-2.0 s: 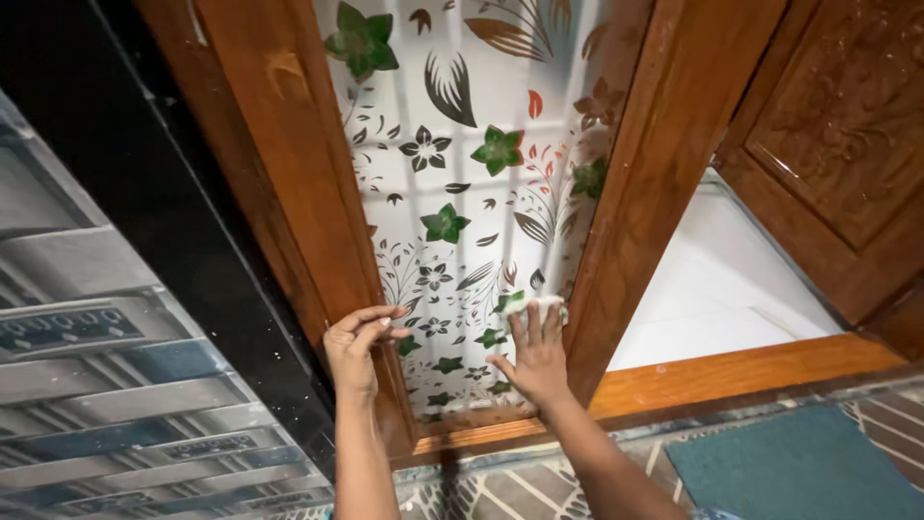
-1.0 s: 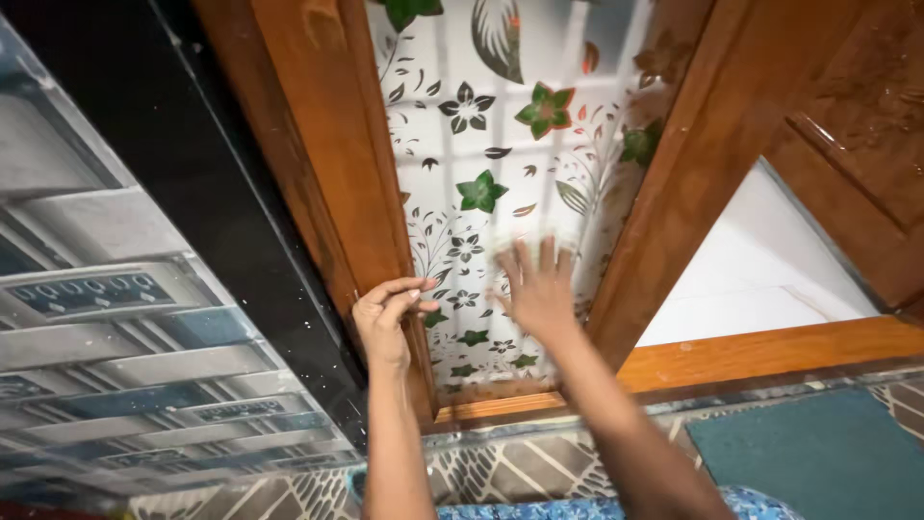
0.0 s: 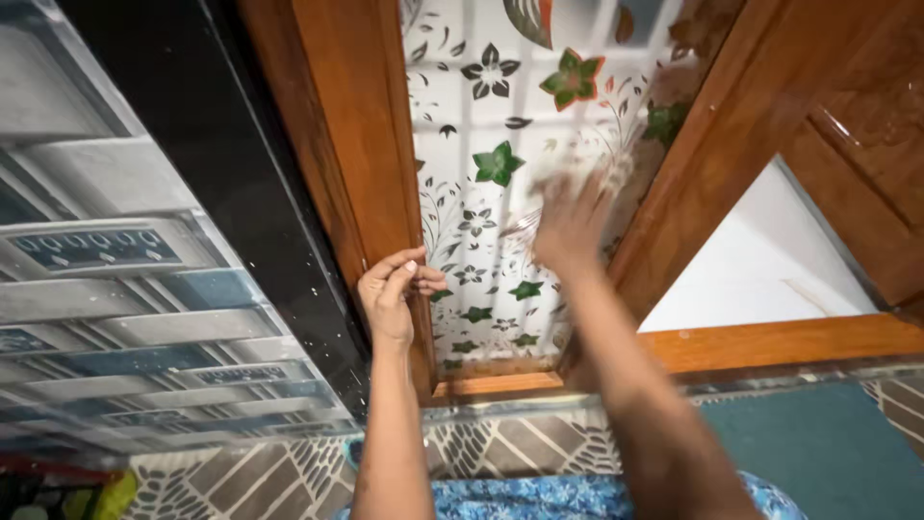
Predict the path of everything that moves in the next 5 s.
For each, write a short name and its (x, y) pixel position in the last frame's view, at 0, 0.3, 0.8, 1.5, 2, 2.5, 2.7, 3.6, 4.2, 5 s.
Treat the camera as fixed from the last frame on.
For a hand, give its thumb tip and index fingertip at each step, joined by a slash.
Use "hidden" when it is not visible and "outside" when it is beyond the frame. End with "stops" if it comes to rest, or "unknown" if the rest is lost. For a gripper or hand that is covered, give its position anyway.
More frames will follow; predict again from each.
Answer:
small white cleaning cloth: (580, 176) (578, 229) (575, 291) (559, 318) (527, 269) (476, 190) (472, 294) (586, 138) (566, 274) (549, 324)
right hand: (533, 196)/(556, 162) (562, 112)/(621, 41) (503, 318)/(561, 281) (520, 352)/(539, 315) unknown

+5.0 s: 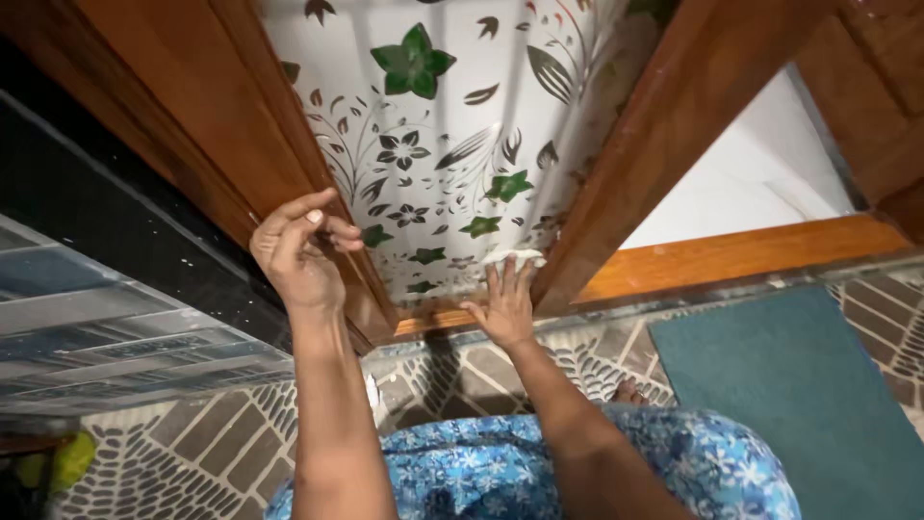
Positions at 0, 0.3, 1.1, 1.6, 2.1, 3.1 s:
small white cleaning cloth: (513, 260) (540, 70) (512, 287) hidden hidden (474, 170)
left hand: (310, 213)/(330, 194) (314, 211)/(332, 193) (318, 217)/(335, 198) (317, 214)/(336, 197) (317, 218)/(336, 200) (330, 215)/(356, 218)
right hand: (462, 297)/(489, 254) (455, 171)/(483, 99) (518, 268)/(520, 273) unknown

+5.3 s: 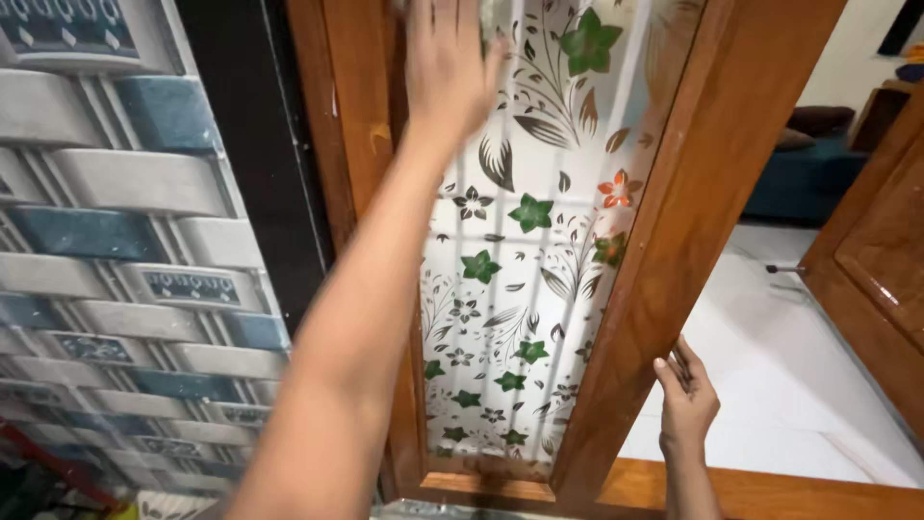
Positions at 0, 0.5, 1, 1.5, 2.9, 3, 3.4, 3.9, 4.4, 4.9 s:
small white cleaning cloth: (476, 9) (470, 330) (551, 344) (611, 165) (524, 227) (521, 243) (507, 347) (450, 286) (510, 210) (501, 339)
left hand: (505, 85)/(467, 24) (500, 377)/(496, 334) (543, 375)/(569, 347) (620, 212)/(629, 193) (547, 286)/(556, 259) (551, 305)/(550, 268) (516, 386)/(525, 351) (505, 328)/(471, 290) (552, 286)/(537, 238) (543, 388)/(525, 333)
right hand: (660, 362)/(681, 339) (613, 373)/(695, 335) (613, 376)/(693, 339) (614, 380)/(696, 337) (611, 384)/(696, 342) (610, 385)/(695, 342) (609, 382)/(695, 344) (604, 376)/(695, 343) (603, 378)/(698, 343) (616, 380)/(697, 335)

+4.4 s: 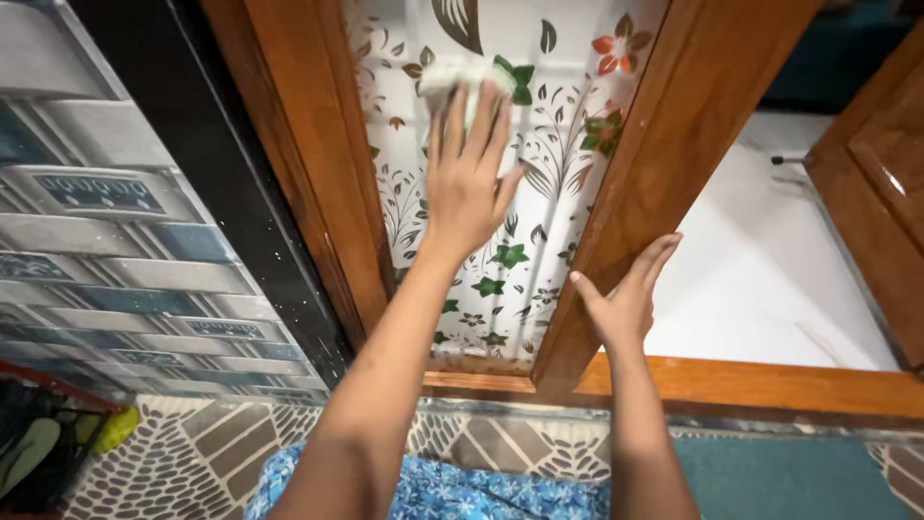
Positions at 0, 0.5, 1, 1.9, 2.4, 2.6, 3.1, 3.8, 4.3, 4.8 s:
small white cleaning cloth: (466, 78) (463, 238) (515, 193) (400, 202) (480, 16) (548, 31) (553, 177) (509, 303) (475, 305) (585, 267)
left hand: (518, 176)/(498, 114) (509, 287)/(489, 231) (513, 260)/(542, 211) (445, 253)/(447, 215) (502, 121)/(513, 59) (544, 107)/(578, 52) (526, 216)/(578, 192) (498, 319)/(517, 309) (464, 300)/(464, 289) (455, 295)/(450, 272)
right hand: (572, 276)/(677, 235) (586, 278)/(678, 227) (594, 279)/(685, 227) (595, 275)/(667, 228) (594, 273)/(670, 225) (595, 272)/(673, 224) (583, 286)/(671, 228) (602, 282)/(667, 237) (482, 307)/(502, 314) (586, 282)/(584, 265)

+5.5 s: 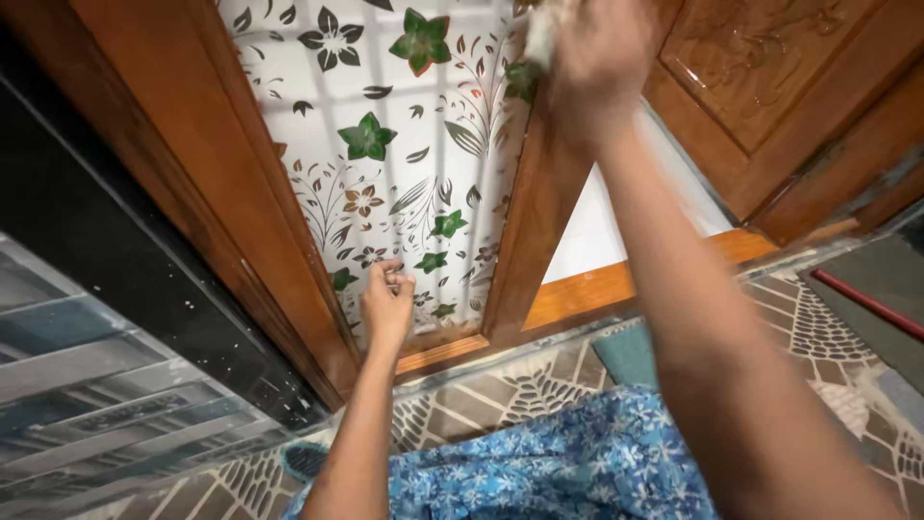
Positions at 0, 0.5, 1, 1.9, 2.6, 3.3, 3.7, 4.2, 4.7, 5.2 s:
small white cleaning cloth: (546, 29) (519, 203) (541, 151) (595, 27) (509, 181) (508, 198) (504, 204) (498, 212) (534, 67) (508, 138)
left hand: (409, 279)/(398, 264) (418, 283)/(416, 272) (428, 291)/(421, 279) (419, 278)/(412, 252) (416, 276)/(412, 256) (426, 272)/(422, 257) (424, 276)/(419, 256) (427, 285)/(427, 262) (428, 283)/(422, 263) (433, 282)/(424, 269)
right hand: (565, 54)/(566, 32) (536, 211)/(526, 186) outside (575, 69)/(596, 54) (524, 167)/(529, 168) (523, 196)/(522, 183) unknown

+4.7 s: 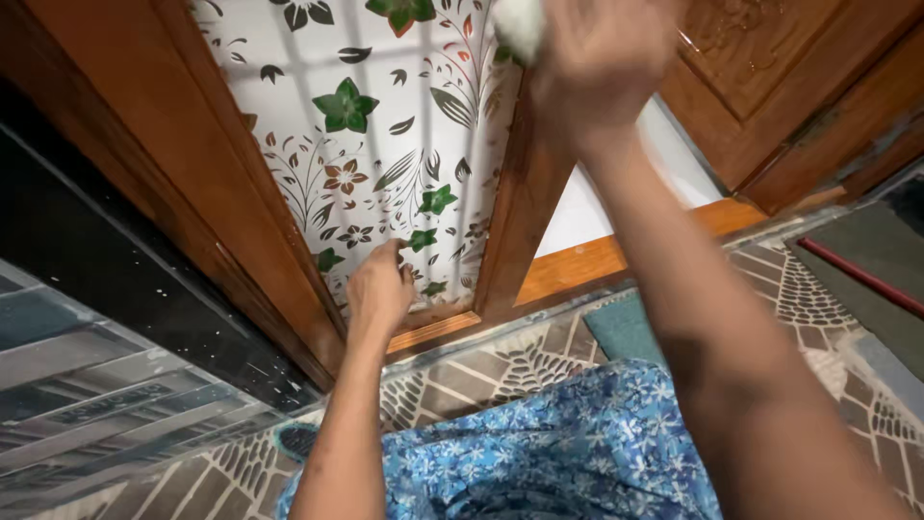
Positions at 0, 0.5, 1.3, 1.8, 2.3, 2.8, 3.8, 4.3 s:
small white cleaning cloth: (518, 23) (491, 105) (487, 260) (479, 252) (492, 211) (496, 213) (507, 218) (514, 200)
left hand: (408, 266)/(401, 245) (413, 265)/(403, 251) (461, 256)/(457, 253) (478, 254)/(463, 257) (498, 208)/(485, 207) outside (509, 218)/(504, 208) (508, 205)/(505, 189)
right hand: (533, 80)/(537, 67) (513, 102)/(515, 89) (499, 270)/(495, 247) (533, 247)/(531, 227) (552, 235)/(548, 199) (547, 238)/(545, 197) stops

